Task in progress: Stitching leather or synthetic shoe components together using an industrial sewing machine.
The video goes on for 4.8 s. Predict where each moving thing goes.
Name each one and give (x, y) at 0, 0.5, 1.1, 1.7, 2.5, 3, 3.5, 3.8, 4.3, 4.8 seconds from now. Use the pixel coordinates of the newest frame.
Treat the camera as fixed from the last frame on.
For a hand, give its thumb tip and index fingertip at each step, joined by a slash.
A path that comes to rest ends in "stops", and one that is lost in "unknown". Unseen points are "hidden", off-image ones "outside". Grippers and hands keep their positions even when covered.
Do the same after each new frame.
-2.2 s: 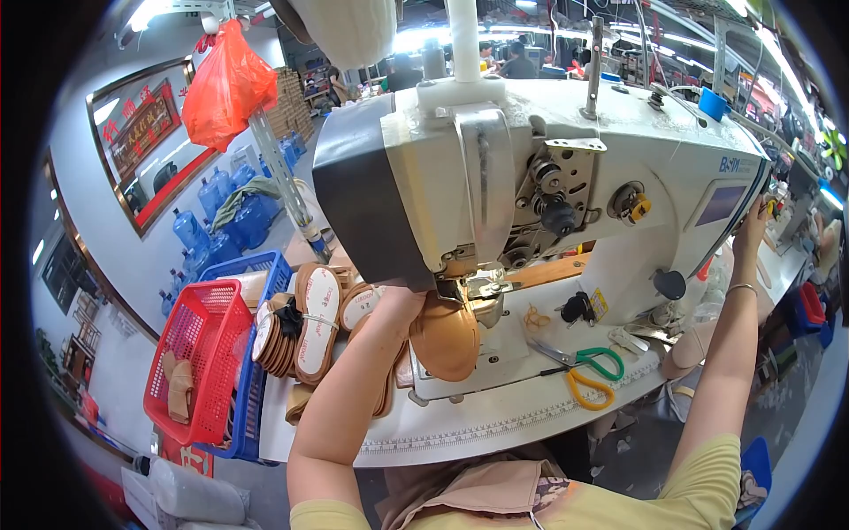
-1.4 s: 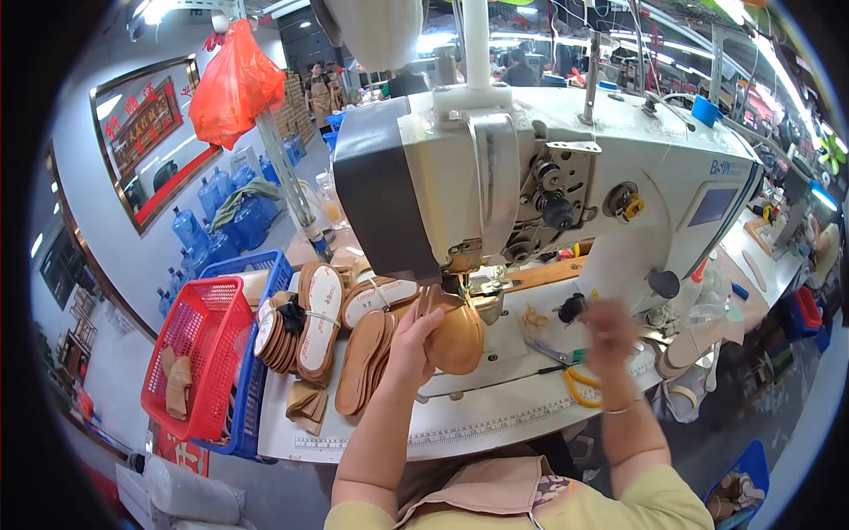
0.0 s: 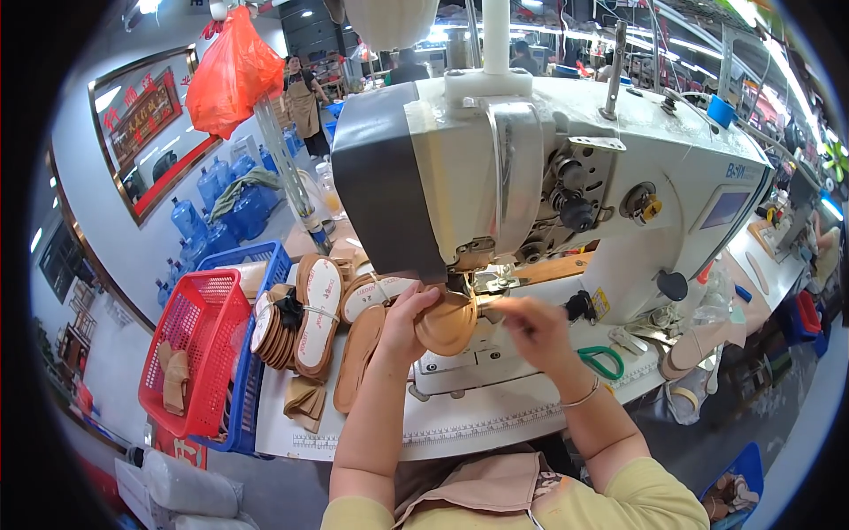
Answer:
tan leather insole: (446, 321) (441, 316) (443, 313) (439, 312) (443, 313) (445, 310) (446, 308) (447, 306) (440, 307) (433, 308)
blue and green thread snips: hidden hidden hidden (564, 289) (519, 272) (529, 280) (518, 298) (504, 311) (567, 335) (506, 384)
left hand: (431, 289)/(444, 280) (390, 304)/(428, 282) (398, 302)/(433, 282) (402, 285)/(431, 271) (403, 315)/(430, 290) unknown
right hand: (512, 309)/(503, 293) (522, 240)/(519, 223) (514, 254)/(520, 236) (584, 260)/(560, 262) (532, 268)/(532, 242) (525, 286)/(530, 275) (513, 288)/(518, 285) (503, 289)/(507, 289) (544, 324)/(550, 333) (582, 319)/(584, 314)

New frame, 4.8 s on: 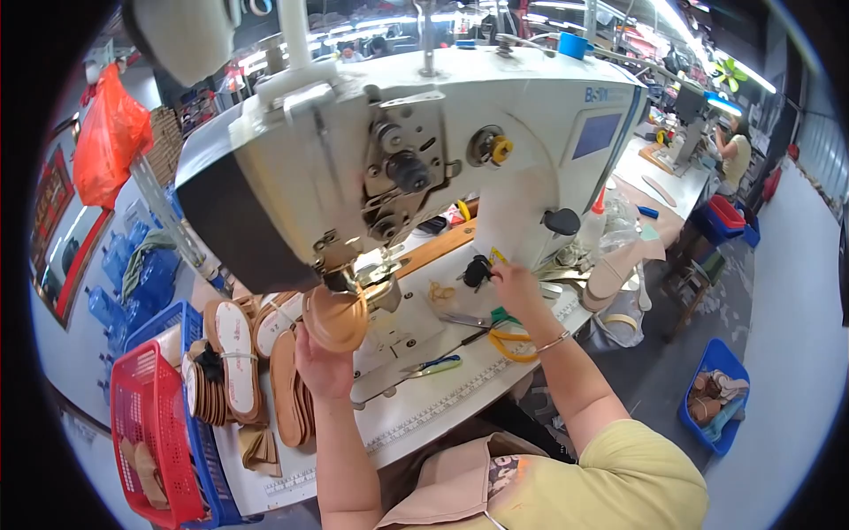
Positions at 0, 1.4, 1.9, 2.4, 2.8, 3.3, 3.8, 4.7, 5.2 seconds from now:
tan leather insole: (336, 317) (351, 313) (343, 316) (334, 315) (343, 319) (346, 320) (343, 314) (319, 308) (302, 335)
left hand: (295, 328)/(311, 301) (317, 325)/(334, 301) (316, 324)/(335, 300) (302, 327)/(317, 301) (281, 305)/(314, 281) (322, 292)/(350, 273) (313, 287)/(334, 267) (300, 303)/(300, 284) (320, 333)/(277, 314)
right hand: (487, 282)/(488, 277) (415, 298)/(407, 295) (377, 322)/(358, 315) (524, 269)/(526, 262) (557, 253)/(566, 245) (383, 305)/(371, 290) stops

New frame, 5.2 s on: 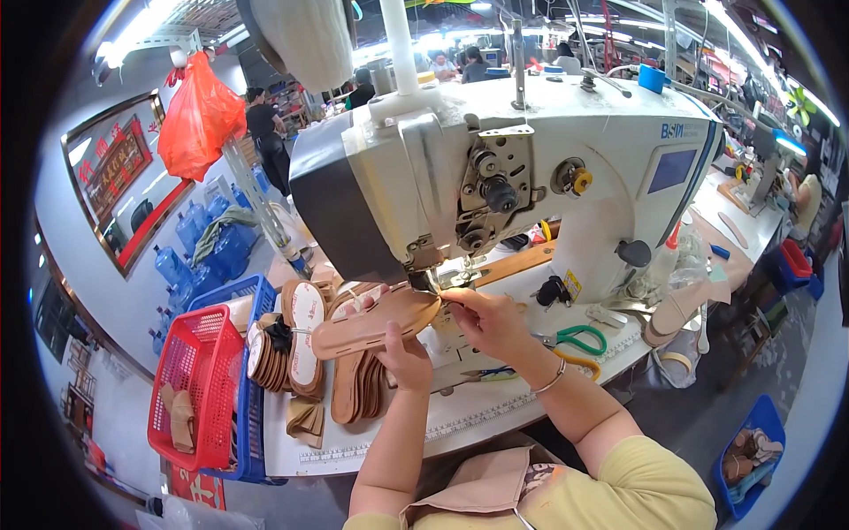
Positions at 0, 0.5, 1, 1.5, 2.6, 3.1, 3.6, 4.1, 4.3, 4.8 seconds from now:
tan leather insole: (377, 323) (394, 341) (421, 343) (435, 327) (369, 312) (445, 355) (450, 336) (438, 329) (437, 325) (429, 324)
left hand: (394, 325)/(355, 301) (383, 352)/(363, 324) (405, 341)/(422, 320) (418, 310)/(437, 301) (390, 300)/(396, 280) (452, 348)/(415, 321) (449, 346)/(405, 311) (430, 331)/(422, 309) (427, 328)/(421, 308) (414, 319)/(415, 297)
right hand: (455, 311)/(446, 294) (455, 308)/(445, 292) (458, 308)/(446, 291) (458, 308)/(448, 291) (454, 308)/(446, 293) (454, 308)/(446, 292) (456, 310)/(447, 289) (481, 317)/(473, 303) (492, 363)/(488, 353) (503, 382)/(494, 374)

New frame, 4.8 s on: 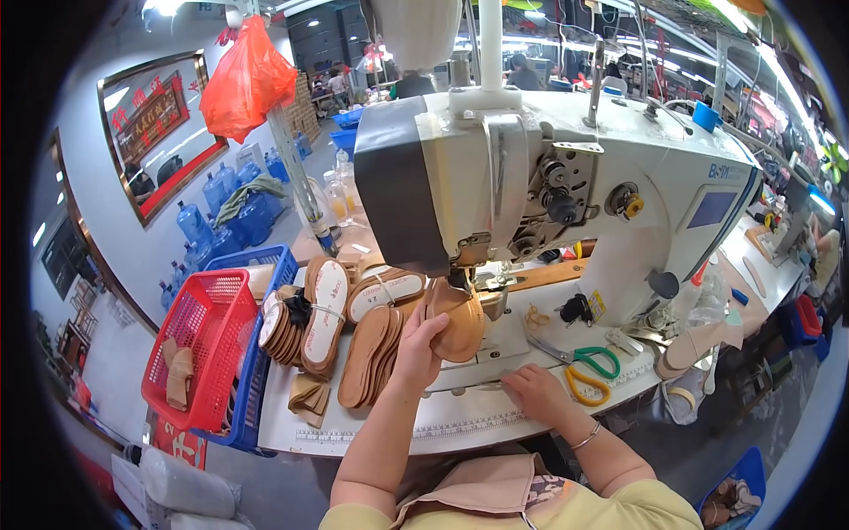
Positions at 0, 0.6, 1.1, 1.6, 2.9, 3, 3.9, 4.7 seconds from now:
tan leather insole: (455, 322) (454, 320) (383, 374) (391, 380) (420, 389) (425, 392) (424, 388) (421, 382)
blue and green thread snips: (496, 384) (523, 370) (439, 372) (442, 363) (434, 378) (439, 379) (455, 377) (459, 381)
left hand: (441, 314)/(445, 292) (438, 291)/(448, 278) (366, 378)/(378, 353) (378, 381)/(395, 359) (408, 393)/(434, 387) (412, 391)/(437, 385) (409, 390)/(421, 365) (410, 392)/(405, 361)
right hand: (513, 391)/(506, 382) (520, 376)/(519, 364) (452, 388)/(453, 369) (447, 379)/(448, 365) (446, 388)/(442, 368) (445, 393)/(441, 370) (465, 387)/(462, 365) (468, 387)/(464, 371)

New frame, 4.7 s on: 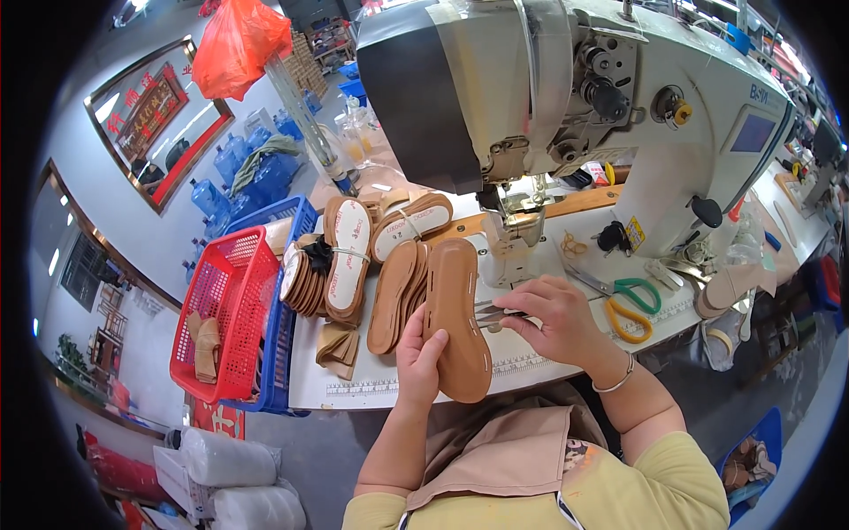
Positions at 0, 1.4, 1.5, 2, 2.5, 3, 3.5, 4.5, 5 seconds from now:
tan leather insole: (455, 321) (463, 332) (466, 332) (466, 320) (481, 319) (478, 321) (473, 327) stops
blue and green thread snips: (499, 315) (494, 306) (494, 308) (503, 320) (539, 308) (554, 325) (572, 330) stops
left hand: (443, 332)/(436, 298) (447, 334)/(463, 309) (448, 335)/(469, 312) (450, 328)/(450, 297) (469, 332)/(458, 305) (474, 334)/(455, 304) (470, 342)/(466, 318) (697, 349)/(707, 324) (691, 350)/(702, 326)
right hand: (506, 323)/(501, 305) (479, 322)/(476, 331) (480, 323)/(477, 331) (514, 328)/(516, 312) (545, 320)/(546, 307) (556, 332)/(557, 323) (603, 344)/(605, 335) (713, 354)/(713, 342) (709, 359)/(712, 349)

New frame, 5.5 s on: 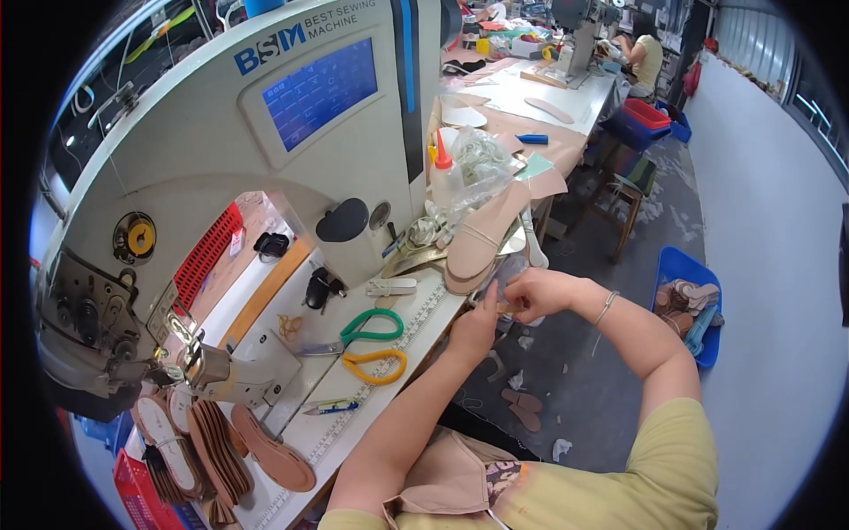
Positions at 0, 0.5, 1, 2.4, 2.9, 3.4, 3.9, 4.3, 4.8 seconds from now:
small piece of tape: hidden hidden hidden (487, 324) (416, 342) (329, 379) (313, 385) (310, 397) (310, 396)
left hand: (496, 316)/(491, 281) (495, 316)/(488, 279) (499, 314)/(501, 288) (526, 332)/(527, 329) (410, 347)/(413, 339) (329, 390)/(327, 381) (314, 398)/(311, 391) (310, 402)/(303, 391) (315, 411)/(308, 400)
right hand: (518, 316)/(516, 305) (518, 308)/(519, 301) (543, 306)/(543, 300) (517, 298)/(514, 297) (421, 354)/(415, 335) (338, 383)/(330, 375) (320, 390)/(315, 386) (315, 396)/(312, 396) (310, 402)/(306, 398)

